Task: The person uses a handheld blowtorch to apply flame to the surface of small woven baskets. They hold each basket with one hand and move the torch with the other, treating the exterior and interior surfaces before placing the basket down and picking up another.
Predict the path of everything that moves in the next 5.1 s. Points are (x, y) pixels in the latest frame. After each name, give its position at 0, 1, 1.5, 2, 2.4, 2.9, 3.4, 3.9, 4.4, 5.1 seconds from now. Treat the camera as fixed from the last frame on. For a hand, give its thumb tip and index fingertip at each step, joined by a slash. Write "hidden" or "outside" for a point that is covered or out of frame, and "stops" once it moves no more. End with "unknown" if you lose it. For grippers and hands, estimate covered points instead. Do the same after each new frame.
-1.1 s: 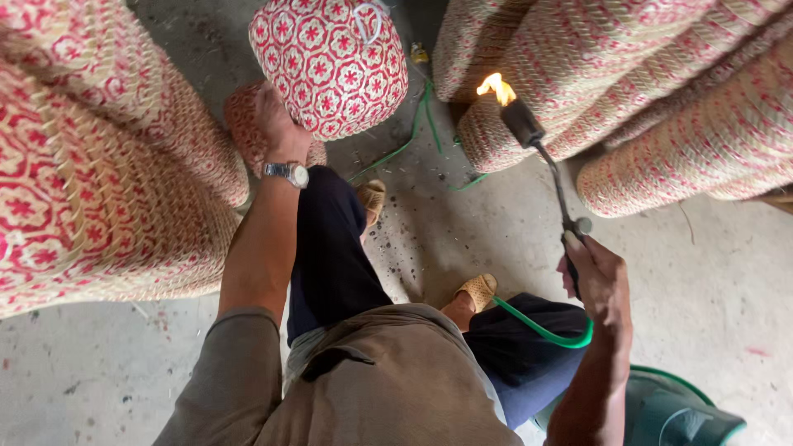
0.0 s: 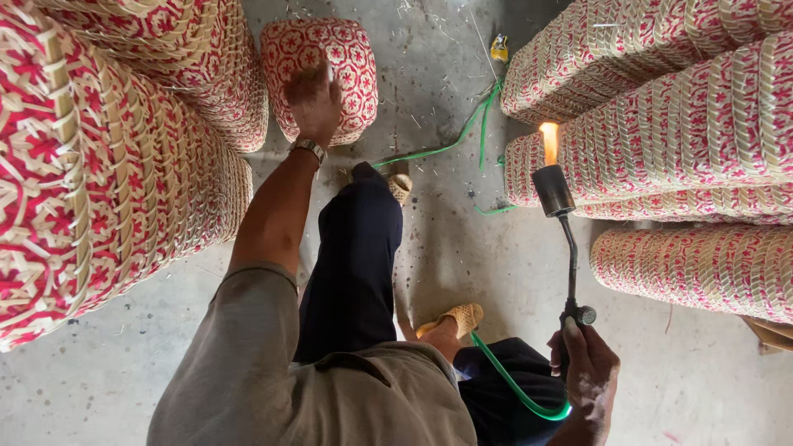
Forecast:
gas blowtorch with green hose: (570, 248) (558, 253) (630, 282) (778, 385) outside outside outside outside outside outside
red-patterned woven basket: (318, 77) (324, 69) (328, 54) stops
left hand: (338, 78)/(324, 57) (356, 89)/(313, 30) (333, 96)/(299, 52) (454, 165)/(458, 132) (509, 237)/(516, 212) (598, 190)/(585, 166) (761, 70)/(733, 41) (750, 32)/(724, 15) (747, 77)/(732, 53) outside/(762, 133)
right hand: (572, 321)/(554, 340) (558, 321)/(541, 337) (601, 347)/(579, 347) (673, 390)/(674, 380) (742, 412)/(720, 400) (742, 380)/(738, 369) (746, 281)/(744, 269) (731, 192)/(729, 193) (753, 207)/(777, 199) outside

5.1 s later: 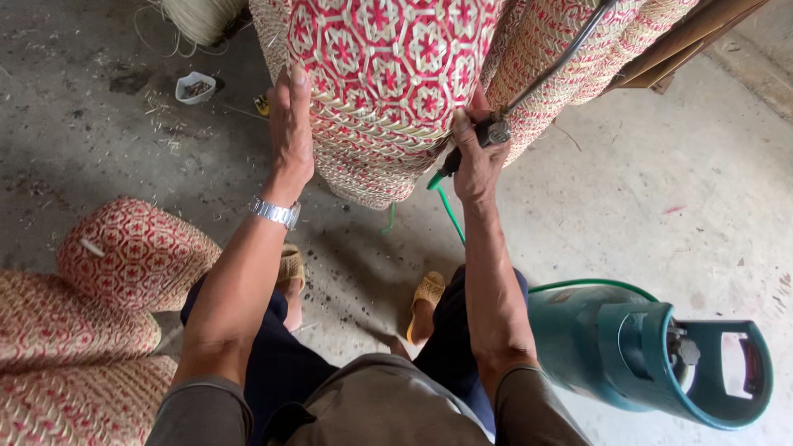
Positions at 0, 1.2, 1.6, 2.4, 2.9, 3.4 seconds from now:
gas blowtorch with green hose: (539, 82) (538, 28) (586, 86) (395, 230) (429, 217) (386, 229)
small stack of red-patterned woven baskets: (387, 56) (398, 37) (380, 65) (361, 285) (369, 280) (364, 265)
left hand: (296, 78)/(306, 68) (317, 50)/(323, 38) (265, 112)/(291, 88) (334, 277)/(337, 272) (344, 275)/(343, 285) (353, 275)/(360, 274)
right hand: (458, 116)/(473, 81) (471, 74)/(478, 43) (475, 152)/(481, 149) (374, 298)/(409, 267) (416, 262)/(433, 257) (375, 284)/(404, 264)

